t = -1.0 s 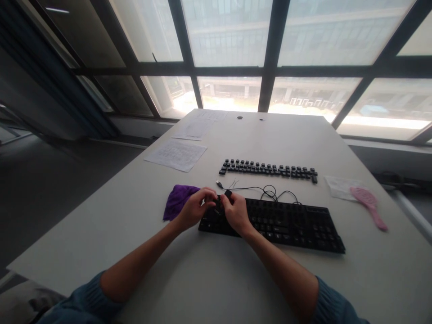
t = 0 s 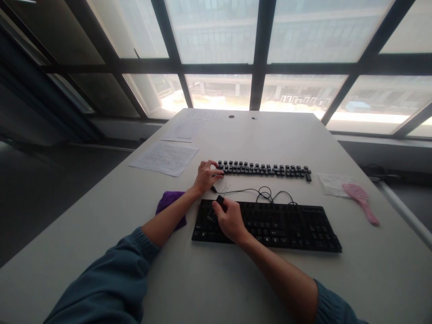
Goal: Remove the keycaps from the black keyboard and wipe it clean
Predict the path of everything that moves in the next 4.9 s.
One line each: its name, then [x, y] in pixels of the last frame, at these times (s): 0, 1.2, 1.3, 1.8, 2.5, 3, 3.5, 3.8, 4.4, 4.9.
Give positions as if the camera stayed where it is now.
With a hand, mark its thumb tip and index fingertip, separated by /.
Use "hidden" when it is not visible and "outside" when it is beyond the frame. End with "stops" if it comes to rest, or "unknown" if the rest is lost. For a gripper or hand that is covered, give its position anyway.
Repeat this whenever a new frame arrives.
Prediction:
black wire keycap puller: [220, 200] [223, 200] [228, 199] [220, 204] [214, 209] [213, 210] [215, 210] [217, 209] [219, 206] [223, 202]
left hand: [221, 176]/[223, 173] [204, 220]/[206, 215] [206, 220]/[209, 216] [209, 224]/[212, 221] [207, 222]/[210, 219] [213, 219]/[212, 223] [213, 219]/[216, 219] [212, 219]/[216, 219] [212, 218]/[213, 211] [212, 220]/[216, 215]
right hand: [214, 203]/[217, 213] [217, 201]/[217, 210] [221, 199]/[220, 209] [215, 207]/[218, 217] [210, 216]/[214, 223] [211, 216]/[212, 222] [213, 213]/[216, 222] [214, 212]/[218, 221] [214, 211]/[214, 217] [217, 205]/[219, 213]

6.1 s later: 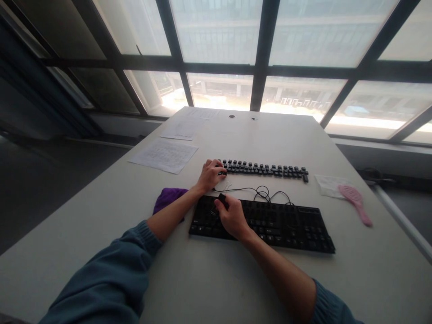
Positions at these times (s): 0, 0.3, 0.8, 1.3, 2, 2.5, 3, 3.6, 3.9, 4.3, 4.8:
black wire keycap puller: [222, 198] [234, 191] [222, 204] [218, 205] [218, 207] [217, 206] [218, 209] [217, 212] [218, 211] [218, 211] [216, 213]
left hand: [225, 176]/[227, 172] [218, 177]/[219, 176] [208, 210]/[214, 208] [209, 211]/[215, 209] [210, 212]/[216, 211] [211, 212]/[216, 211] [211, 215]/[217, 213] [217, 218]/[218, 220] stops
right hand: [217, 201]/[219, 208] [227, 192]/[225, 199] [218, 206]/[221, 214] [215, 210]/[218, 217] [215, 212]/[219, 219] [215, 212]/[217, 219] [215, 213]/[216, 220] [215, 216]/[214, 224] [215, 214]/[218, 223] [216, 213]/[220, 222] [215, 217]/[214, 225]

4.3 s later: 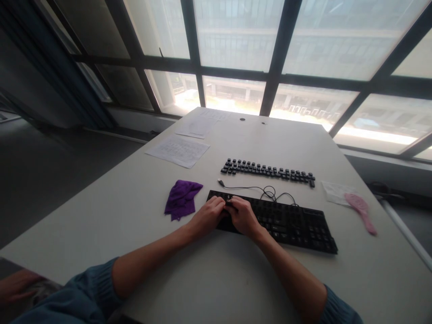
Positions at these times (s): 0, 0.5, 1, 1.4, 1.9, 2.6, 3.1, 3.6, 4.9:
black wire keycap puller: [229, 203] [226, 205] [233, 199] [236, 196] [241, 193] [240, 192] [247, 189] [241, 197] [244, 199]
black keycap: hidden hidden [228, 206] [227, 205] [228, 200] [236, 170] [238, 174] stops
left hand: [225, 211]/[226, 213] [226, 211]/[227, 214] [226, 212]/[229, 208] [224, 210]/[227, 201] [226, 203]/[227, 200] [238, 174]/[239, 171] [234, 173]/[234, 170] [224, 204]/[230, 203] [214, 191]/[218, 190]
right hand: [227, 206]/[230, 214] [226, 208]/[224, 216] [229, 202]/[231, 209] [231, 199]/[231, 206] [234, 194]/[234, 200] [235, 194]/[235, 202] [241, 189]/[238, 196] [236, 200]/[237, 208] [239, 200]/[240, 209]

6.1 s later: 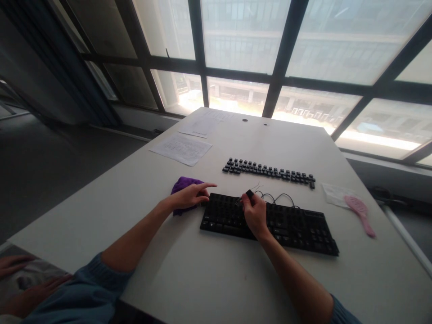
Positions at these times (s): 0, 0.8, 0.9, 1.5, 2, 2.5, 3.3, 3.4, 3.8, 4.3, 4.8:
black wire keycap puller: [250, 194] [239, 201] [238, 201] [236, 205] [235, 208] [240, 203] [245, 198] [246, 198] [245, 198] [244, 197] [251, 194]
black keycap: hidden hidden hidden hidden hidden hidden [237, 209] [237, 210] [235, 174] [243, 170] [243, 174]
left hand: [208, 199]/[216, 186] [232, 226]/[234, 209] [232, 226]/[233, 209] [234, 222]/[234, 215] [233, 214]/[233, 217] [231, 215]/[235, 212] [233, 213]/[238, 211] [234, 214]/[237, 213] [235, 176]/[236, 174] [244, 173]/[246, 172] [242, 173]/[243, 171]
right hand: [244, 194]/[243, 203] [235, 203]/[236, 211] [234, 204]/[235, 212] [233, 211]/[232, 217] [234, 210]/[233, 218] [237, 206]/[237, 212] [240, 201]/[240, 209] [240, 200]/[240, 209] [239, 201]/[239, 208] [240, 200]/[240, 206] [245, 196]/[244, 202]

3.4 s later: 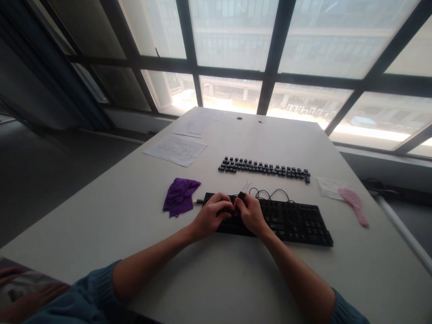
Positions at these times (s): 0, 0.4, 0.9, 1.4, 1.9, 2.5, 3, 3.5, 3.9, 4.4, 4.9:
black wire keycap puller: [242, 196] [241, 196] [240, 195] [247, 192] [243, 199] [240, 200] [237, 204] [239, 205] [242, 201] [245, 199] [240, 203]
black keycap: [234, 209] [231, 172] [239, 168] [239, 172] stops
left hand: [230, 213]/[234, 211] [231, 175]/[232, 172] [240, 171]/[242, 170] [238, 172]/[239, 169] [234, 221]/[235, 212] [234, 221]/[235, 210] [235, 219]/[234, 216] [235, 215]/[235, 215] [232, 213]/[238, 203] [234, 213]/[237, 210] [233, 211]/[234, 202]
right hand: [236, 199]/[237, 207] [236, 199]/[236, 206] [236, 199]/[236, 205] [241, 194]/[240, 201] [239, 202]/[243, 210] [237, 204]/[240, 210] [235, 209]/[237, 216] [237, 207]/[239, 215] [238, 205]/[240, 212] [239, 201]/[240, 209] [236, 206]/[235, 210]

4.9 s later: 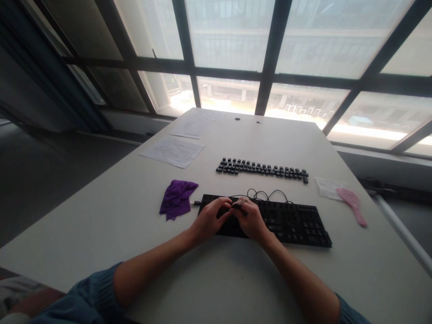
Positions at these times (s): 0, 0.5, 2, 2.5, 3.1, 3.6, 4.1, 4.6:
black wire keycap puller: [237, 205] [243, 199] [257, 191] [246, 203] [243, 204] [243, 203] [239, 209] [239, 210]
black keycap: [231, 210] [235, 211] [241, 174] stops
left hand: [231, 213]/[231, 204] [232, 215]/[236, 209] [238, 177]/[240, 177] [229, 212]/[237, 212] [231, 213]/[237, 212] [233, 216]/[238, 214] [234, 217]/[239, 214] [226, 218]/[239, 215]
right hand: [233, 208]/[233, 212] [237, 202]/[238, 209] [250, 191]/[247, 198] [242, 207]/[246, 215] [240, 208]/[242, 214] [239, 207]/[242, 214] [237, 214]/[237, 220] [238, 214]/[237, 220]

